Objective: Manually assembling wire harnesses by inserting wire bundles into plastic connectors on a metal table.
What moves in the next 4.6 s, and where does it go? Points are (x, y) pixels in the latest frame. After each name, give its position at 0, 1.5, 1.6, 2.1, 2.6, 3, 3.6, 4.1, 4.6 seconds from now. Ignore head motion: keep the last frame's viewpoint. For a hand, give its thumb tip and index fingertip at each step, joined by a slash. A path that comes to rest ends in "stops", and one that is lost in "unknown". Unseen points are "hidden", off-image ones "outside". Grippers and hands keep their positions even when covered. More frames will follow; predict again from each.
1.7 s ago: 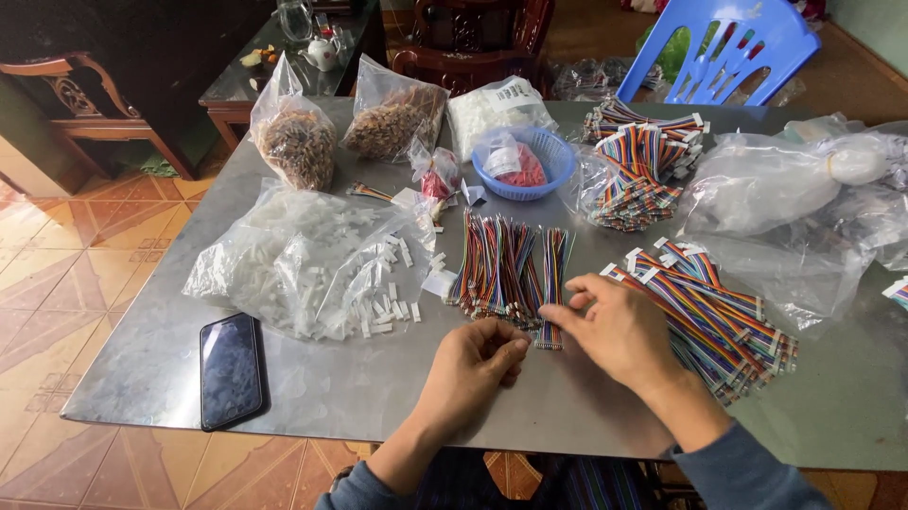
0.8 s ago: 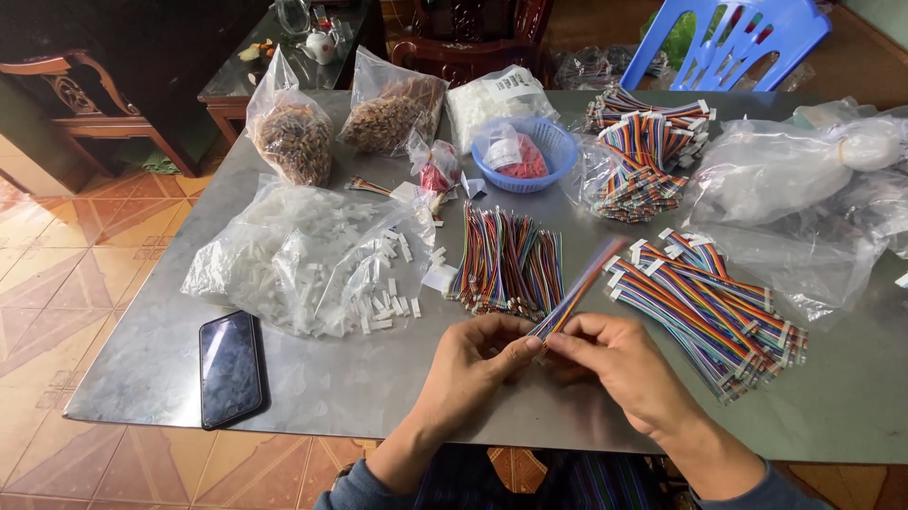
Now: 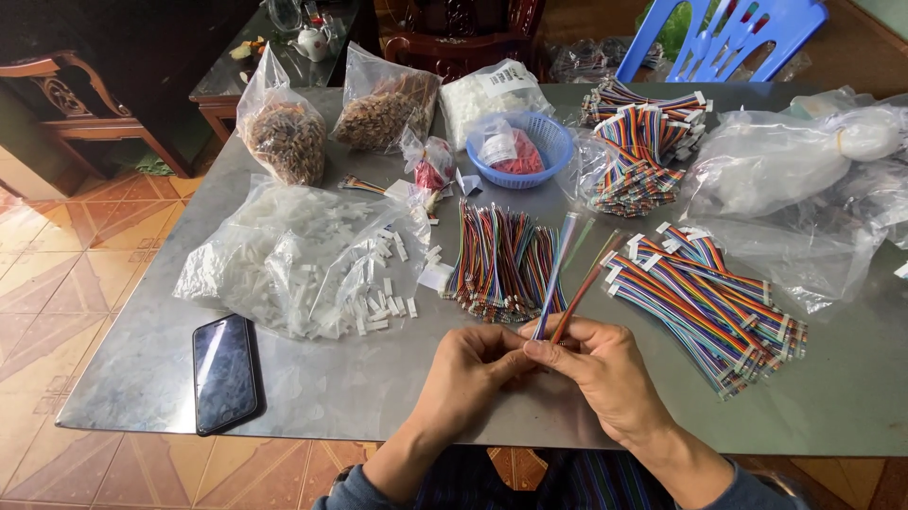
rainbow ribbon wire bundle: (563, 293) (578, 410) (584, 416) (582, 405) (603, 377) (606, 384) (597, 373) stops
left hand: (537, 348)/(533, 365) (539, 347)/(533, 356) (546, 353)/(535, 363) (536, 345)/(523, 360) (462, 343)/(458, 327) (480, 339)/(485, 330) (514, 325)/(528, 309) (519, 329)/(532, 317) (523, 333)/(535, 319)
right hand: (529, 347)/(523, 334) (529, 363)/(547, 378) (538, 369)/(570, 382) (539, 362)/(542, 376) (548, 331)/(552, 340) (546, 339)/(560, 359) (547, 337)/(552, 356) (539, 346)/(534, 362) (541, 345)/(555, 368)

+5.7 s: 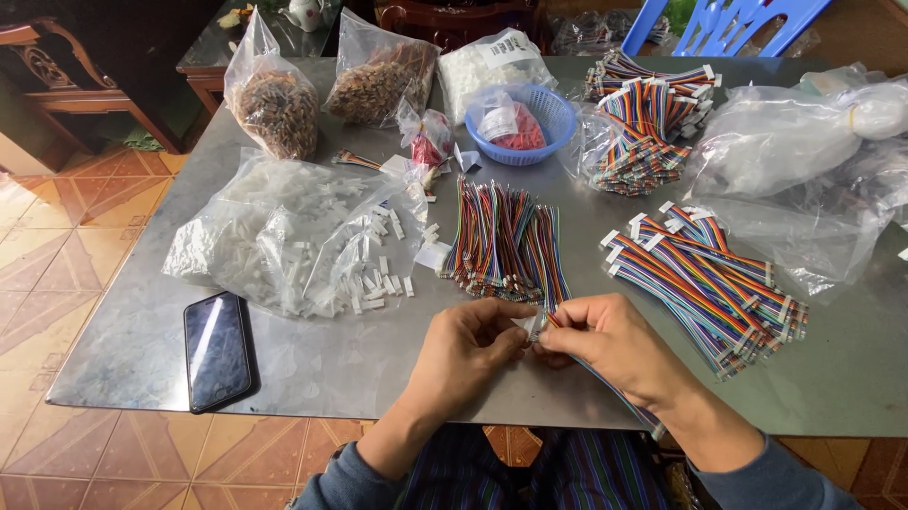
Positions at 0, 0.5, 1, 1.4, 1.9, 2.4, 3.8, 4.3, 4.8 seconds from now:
rainbow ribbon wire bundle: (599, 374) (597, 366) (593, 371) (592, 372) (591, 369) (588, 362) (542, 275) (576, 315) (576, 384)
left hand: (522, 334)/(531, 312) (517, 328)/(527, 307) (514, 326)/(522, 304) (514, 327)/(525, 306) (513, 328)/(523, 307) (518, 312)/(518, 333) (549, 341)/(533, 353) (562, 385)/(530, 389) (540, 321)/(540, 319)
right hand: (535, 339)/(553, 353) (536, 343)/(545, 353) (532, 336)/(536, 349) (528, 337)/(534, 347) (530, 335)/(533, 342) (527, 332)/(536, 353) (538, 326)/(541, 331) (591, 274)/(585, 264) (537, 334)/(558, 351)

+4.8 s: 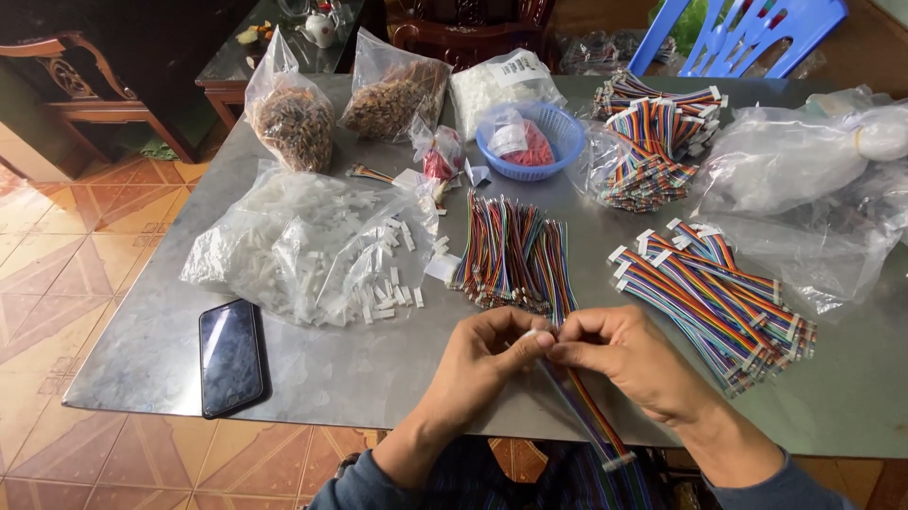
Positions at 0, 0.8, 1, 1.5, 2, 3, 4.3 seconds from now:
rainbow ribbon wire bundle: (583, 401) (595, 390) (594, 399) (592, 398) (600, 399) (591, 378) (577, 378)
small white plastic connector: (543, 333) (530, 336) (528, 331) (528, 331) (533, 329) (536, 330) (518, 321)
left hand: (548, 337)/(548, 335) (530, 332)/(533, 335) (522, 325)/(530, 320) (524, 326)/(533, 322) (533, 336)/(537, 320) (534, 336)/(538, 324) (516, 314)/(517, 339)
right hand: (545, 350)/(566, 368) (558, 328)/(552, 337) (555, 332)/(552, 346) (550, 337)/(546, 346) (552, 332)/(552, 348) (548, 334)/(547, 353) (537, 352)/(547, 367)

